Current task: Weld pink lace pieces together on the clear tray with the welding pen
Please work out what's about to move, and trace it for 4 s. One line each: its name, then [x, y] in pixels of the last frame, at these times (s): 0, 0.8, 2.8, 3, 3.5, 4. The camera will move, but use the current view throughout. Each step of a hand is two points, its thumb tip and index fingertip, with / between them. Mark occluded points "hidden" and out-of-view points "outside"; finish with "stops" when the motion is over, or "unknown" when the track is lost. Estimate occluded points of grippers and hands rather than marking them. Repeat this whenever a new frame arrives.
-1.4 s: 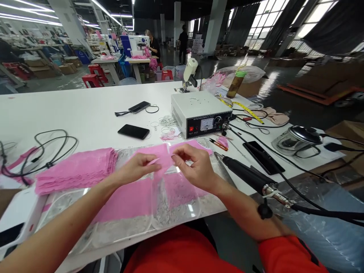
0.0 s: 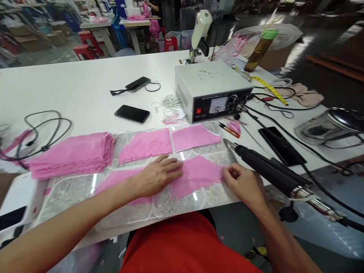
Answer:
black welding pen: [275, 171] [275, 171] [275, 171] [282, 170] outside [351, 199]
left hand: [175, 175]/[183, 173] [172, 179]/[190, 182] [205, 183]/[222, 182] [206, 183]/[222, 183] stops
right hand: [225, 169]/[232, 179] [233, 185]/[227, 180] unknown

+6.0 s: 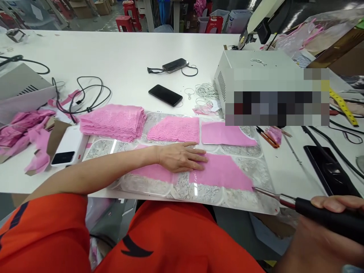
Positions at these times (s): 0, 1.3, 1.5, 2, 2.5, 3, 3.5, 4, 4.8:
black welding pen: hidden [286, 206] [280, 200] [270, 197] [253, 199] [226, 196] [223, 193] [221, 201] [223, 197]
left hand: [192, 171]/[204, 172] [198, 174]/[209, 172] [198, 174]/[209, 172] [198, 174]/[209, 173] [162, 172]/[174, 170] [149, 180]/[162, 171] [145, 178]/[158, 170] [148, 180]/[161, 174] [148, 182]/[162, 176]

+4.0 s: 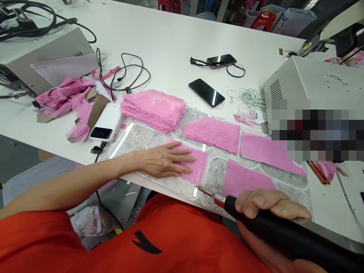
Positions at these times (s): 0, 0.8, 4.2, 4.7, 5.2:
black welding pen: [301, 240] [298, 233] hidden hidden [233, 190]
left hand: [178, 176]/[191, 174] [178, 179]/[192, 176] [165, 163]/[168, 160] [155, 162]/[164, 162] [142, 161]/[160, 167]
right hand: outside/[274, 211] [318, 264]/[275, 206] unknown

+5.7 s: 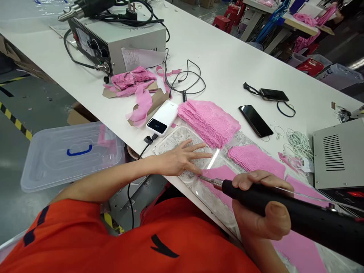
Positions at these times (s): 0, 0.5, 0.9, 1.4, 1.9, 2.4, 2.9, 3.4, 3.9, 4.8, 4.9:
black welding pen: [299, 216] [296, 214] [362, 222] [361, 206] [353, 201] [351, 203] [347, 204] [335, 202] [322, 197] outside outside
left hand: [185, 162]/[200, 175] [185, 164]/[199, 176] [191, 168]/[203, 175] [209, 182]/[215, 179] [209, 184]/[215, 180] [195, 185]/[205, 180] [191, 185]/[202, 182] [188, 187]/[199, 183] [188, 186]/[198, 184] [214, 180]/[223, 176] [214, 181]/[222, 176]
right hand: [274, 202]/[265, 185] [264, 199]/[258, 187] [315, 197]/[308, 185] [309, 181]/[306, 174] [302, 176]/[299, 173] [298, 180]/[294, 173] [296, 181]/[291, 175] [289, 181]/[284, 175] [272, 177]/[268, 173] [332, 193]/[327, 186] [329, 192]/[325, 186]

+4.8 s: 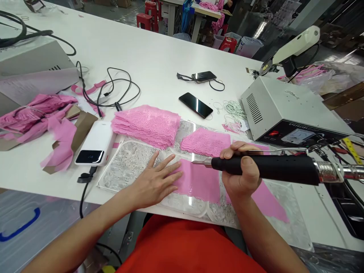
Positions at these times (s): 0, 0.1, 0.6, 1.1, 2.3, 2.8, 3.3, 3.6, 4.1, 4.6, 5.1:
black welding pen: [276, 168] [275, 168] [276, 165] [293, 171] [306, 172] [326, 176] [349, 189] [342, 192] [338, 190] [346, 198] outside
left hand: [175, 185]/[183, 175] [176, 186]/[182, 175] [175, 185]/[182, 174] [174, 184]/[183, 174] [174, 183]/[184, 173] [173, 182]/[183, 172] [177, 193]/[189, 188] [195, 211]/[205, 203] [192, 210]/[204, 202] [193, 210]/[205, 203] [200, 209]/[213, 202]
right hand: [243, 158]/[240, 153] [241, 157]/[240, 153] [244, 156]/[242, 152] [255, 159]/[252, 156] [268, 161]/[265, 158] [282, 163]/[279, 160] [296, 176]/[290, 168] [294, 180]/[288, 172] [291, 178]/[285, 174] [301, 189]/[287, 180] [329, 184]/[315, 176]

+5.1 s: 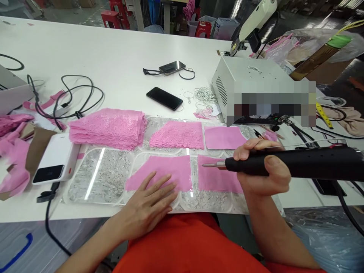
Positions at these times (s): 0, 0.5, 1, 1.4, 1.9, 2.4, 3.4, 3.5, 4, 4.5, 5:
black welding pen: [304, 163] [292, 156] [286, 154] [285, 155] [288, 155] [292, 160] [291, 163] [292, 163] [323, 164] [309, 158] [331, 164]
left hand: [168, 204]/[180, 194] [205, 195]/[206, 177] [208, 192]/[211, 174] [210, 193]/[211, 175] [208, 198]/[211, 179] [200, 206]/[208, 191] [200, 207]/[208, 193] [200, 208]/[208, 194] [205, 177]/[208, 166] [205, 177]/[207, 165] [205, 177]/[206, 165]
right hand: [264, 157]/[256, 151] [255, 147]/[252, 143] [250, 147]/[250, 142] [250, 147]/[248, 141] [254, 149]/[251, 142] [255, 155]/[249, 149] [255, 164]/[246, 158] [255, 163]/[247, 158] [283, 153]/[278, 149] [268, 149]/[265, 148] [289, 154]/[286, 150]

